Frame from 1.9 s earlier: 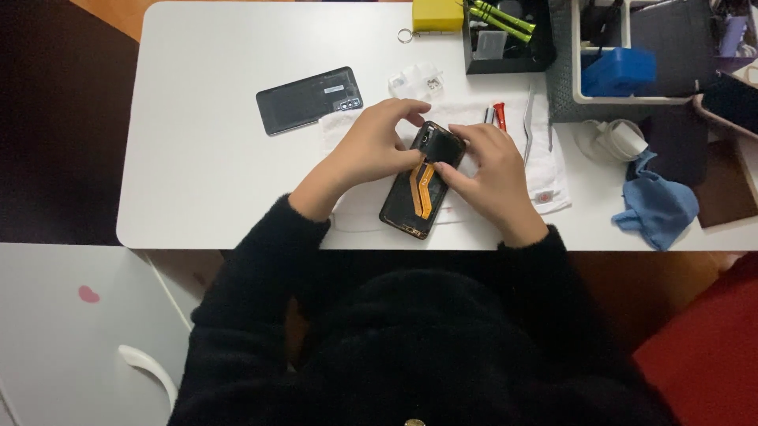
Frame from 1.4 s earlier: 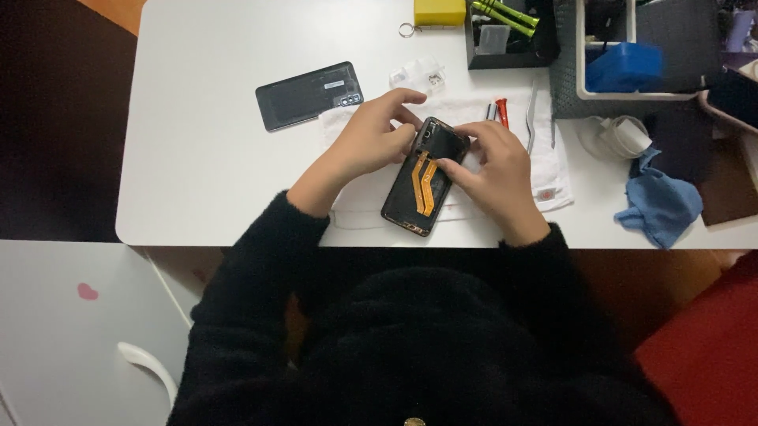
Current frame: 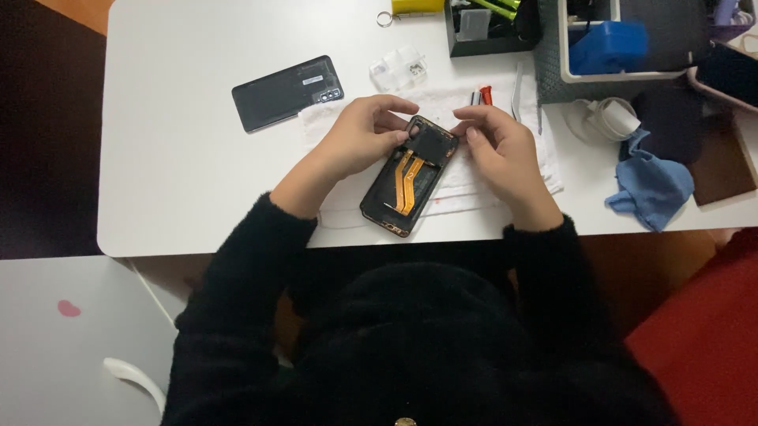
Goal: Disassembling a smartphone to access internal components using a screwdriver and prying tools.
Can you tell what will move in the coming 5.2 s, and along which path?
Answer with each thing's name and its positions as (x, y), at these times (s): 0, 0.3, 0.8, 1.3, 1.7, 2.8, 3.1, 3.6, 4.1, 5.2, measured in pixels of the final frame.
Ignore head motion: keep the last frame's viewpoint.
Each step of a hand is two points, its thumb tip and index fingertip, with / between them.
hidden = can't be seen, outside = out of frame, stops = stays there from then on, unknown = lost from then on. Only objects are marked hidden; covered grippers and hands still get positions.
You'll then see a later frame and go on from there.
black SIM tray: hidden hidden hidden hidden hidden hidden hidden hidden (453, 166) (472, 148)
left hand: (406, 139)/(417, 112) (406, 140)/(417, 111) (407, 142)/(418, 113) (412, 145)/(421, 117) (416, 140)/(425, 118) (423, 141)/(432, 119) (422, 142)/(429, 120) (441, 194)/(441, 132) (447, 191)/(439, 130) (445, 173)/(436, 121)
right hand: (473, 132)/(455, 115) (472, 134)/(455, 116) (475, 134)/(456, 119) (467, 140)/(449, 123) (465, 146)/(446, 125) (470, 159)/(466, 154) (468, 173)/(470, 167) (462, 175)/(466, 184) (460, 169)/(460, 176) (489, 155)/(491, 161)

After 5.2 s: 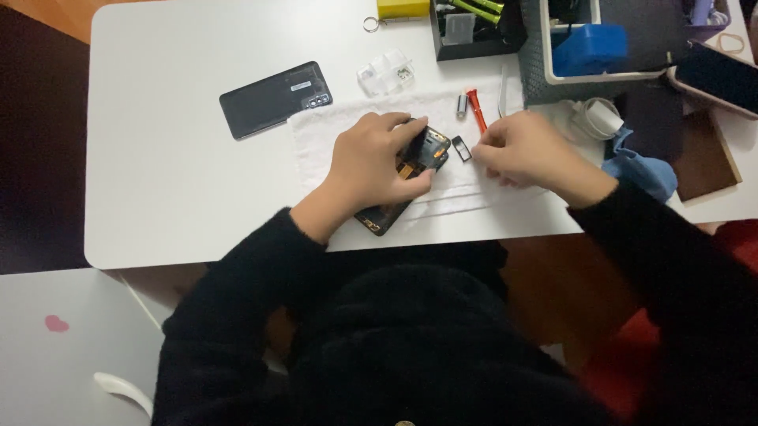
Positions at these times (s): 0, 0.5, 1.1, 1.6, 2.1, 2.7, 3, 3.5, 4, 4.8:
black phone midframe: (405, 176) (353, 149) (319, 149) (194, 70) (219, 83) (263, 95) (256, 91) (256, 98) stops
black SIM tray: (461, 149) (461, 145) (461, 140) (426, 91) (403, 69) (394, 45) (421, 35) (416, 61) (410, 72) (414, 79)
left hand: (435, 174)/(424, 123) (389, 140)/(364, 94) (347, 133)/(350, 74) (155, 19)/(214, 16) (182, 41)/(202, 32) (254, 50)/(261, 50) (310, 61)/(296, 40) (373, 76)/(373, 65) (370, 84)/(372, 79) (385, 118)/(379, 127)
right hand: (478, 155)/(480, 161) (459, 158)/(442, 137) (473, 143)/(480, 149) (436, 90)/(439, 99) (410, 67)/(416, 69) (404, 47)/(408, 46) (429, 35)/(433, 43) (426, 64)/(427, 65) stops

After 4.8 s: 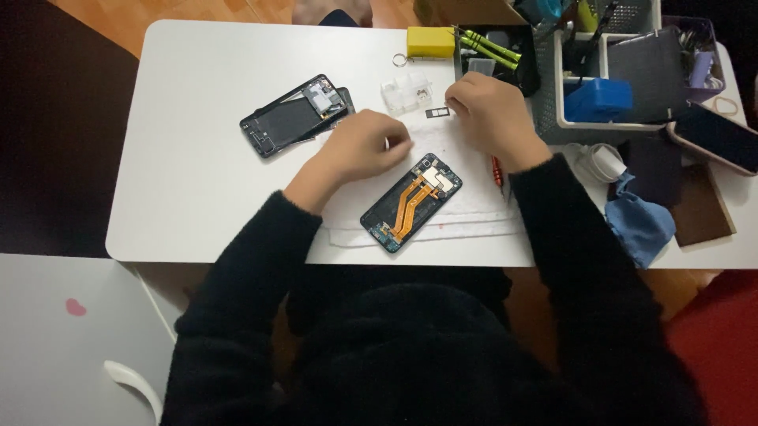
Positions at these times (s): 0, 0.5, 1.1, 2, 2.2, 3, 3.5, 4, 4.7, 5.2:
phone body with orange ribbon cables: (411, 202) (419, 203) (411, 184) (410, 183) (410, 182) (411, 172) stops
red screwdriver: (496, 170) (496, 170) (496, 170) (496, 170) (496, 170) (497, 171) (499, 177) (468, 139) hidden hidden
small silver metal cylinder: (478, 139) (478, 139) (478, 139) (487, 104) (486, 104) (495, 102) (501, 100) stops
left hand: (409, 144)/(402, 152) (445, 232)/(409, 172) (421, 210)/(407, 155) (422, 214)/(404, 161) (421, 213)/(403, 159) (421, 195)/(410, 145) (412, 174)/(412, 164) (407, 150)/(410, 146) (414, 144)/(421, 145) (416, 143)/(422, 146)
right hand: (453, 98)/(453, 104) (470, 126)/(478, 118) (474, 155)/(481, 126) (499, 113)/(485, 109) (503, 117)/(480, 107) (473, 136)/(482, 127) (466, 139)/(470, 130) (466, 128)/(460, 124) (459, 141)/(452, 135) (453, 149)/(447, 141)

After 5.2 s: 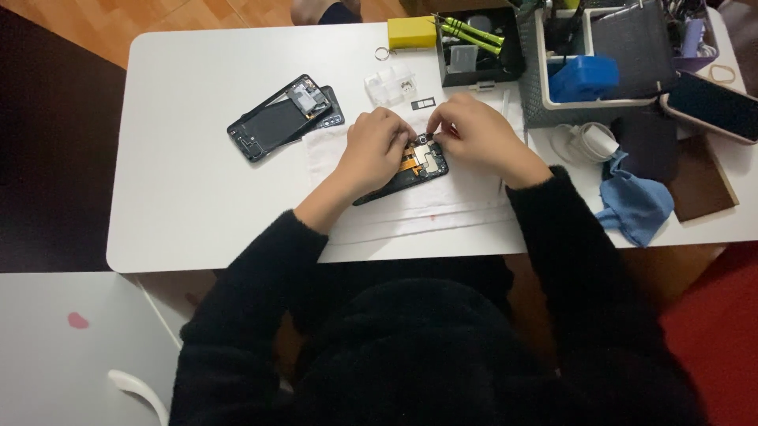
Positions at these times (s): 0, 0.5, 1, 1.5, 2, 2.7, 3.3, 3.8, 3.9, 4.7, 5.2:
tiny black camera module: hidden hidden hidden hidden hidden (434, 144) (436, 153) (452, 155) (453, 155) (452, 155) hidden
left hand: (402, 136)/(409, 138) (435, 178)/(414, 131) (423, 196)/(415, 131) (425, 195)/(413, 135) (425, 199)/(420, 150) (425, 195)/(422, 146) (425, 194)/(421, 146) (425, 193)/(422, 144) (425, 194)/(421, 145) (423, 194)/(423, 138) (410, 189)/(414, 138)
right hand: (440, 139)/(433, 132) (447, 137)/(442, 133) (444, 156)/(435, 147) (443, 154)/(436, 151) (442, 152)/(437, 150) (443, 152)/(439, 145) (443, 158)/(441, 151) (454, 154)/(450, 151) (455, 156)/(450, 151) (457, 159)/(449, 151) (434, 168)/(432, 163)

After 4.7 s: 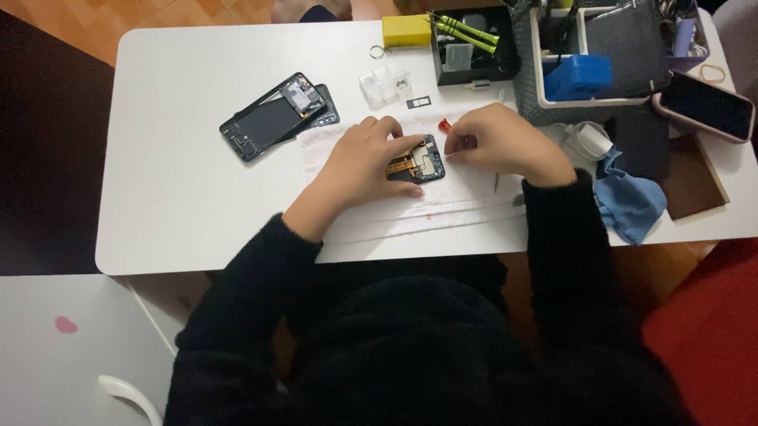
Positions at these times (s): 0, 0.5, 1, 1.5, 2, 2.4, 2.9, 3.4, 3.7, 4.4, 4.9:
small orange flex connector: hidden hidden hidden hidden hidden (410, 174) (412, 177) (438, 182) (458, 159) hidden hidden
left hand: (420, 194)/(420, 138) (407, 189)/(410, 137) (410, 189)/(415, 157) (408, 190)/(412, 159) (410, 190)/(413, 158) (410, 190)/(414, 158) (409, 190)/(413, 156) (406, 191)/(411, 156) (407, 190)/(417, 151) (408, 187)/(414, 147) (409, 190)/(411, 146)
right hand: (453, 159)/(445, 151) (431, 168)/(429, 163) (423, 170)/(419, 166) (422, 170)/(423, 167) (423, 170)/(425, 167) (427, 167)/(431, 164) (418, 182)/(420, 174) (446, 181)/(448, 177) (469, 155)/(471, 151) (418, 164)/(417, 156) (418, 163)/(414, 156)

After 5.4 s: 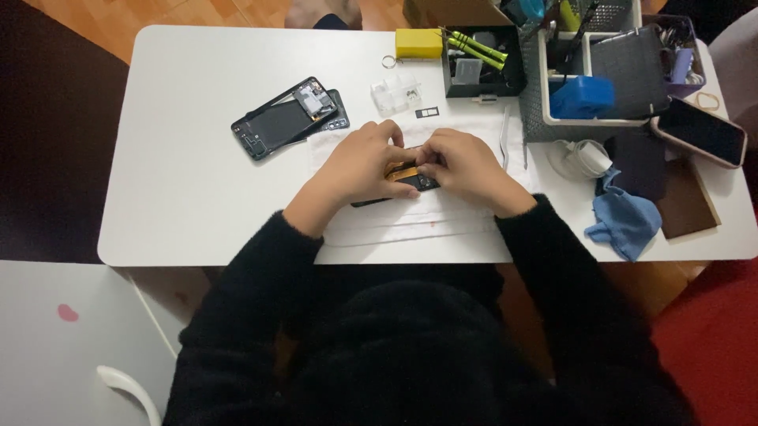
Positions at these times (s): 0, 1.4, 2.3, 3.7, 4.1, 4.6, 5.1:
left hand: (415, 196)/(419, 154) (411, 199)/(414, 146) (412, 200)/(411, 151) (361, 201)/(372, 154) (361, 199)/(369, 155) (365, 184)/(369, 154) (363, 184)/(370, 157)
right hand: (425, 168)/(422, 163) (422, 161)/(418, 153) (423, 159)/(421, 158) (384, 179)/(381, 177) (378, 188)/(376, 185) stops

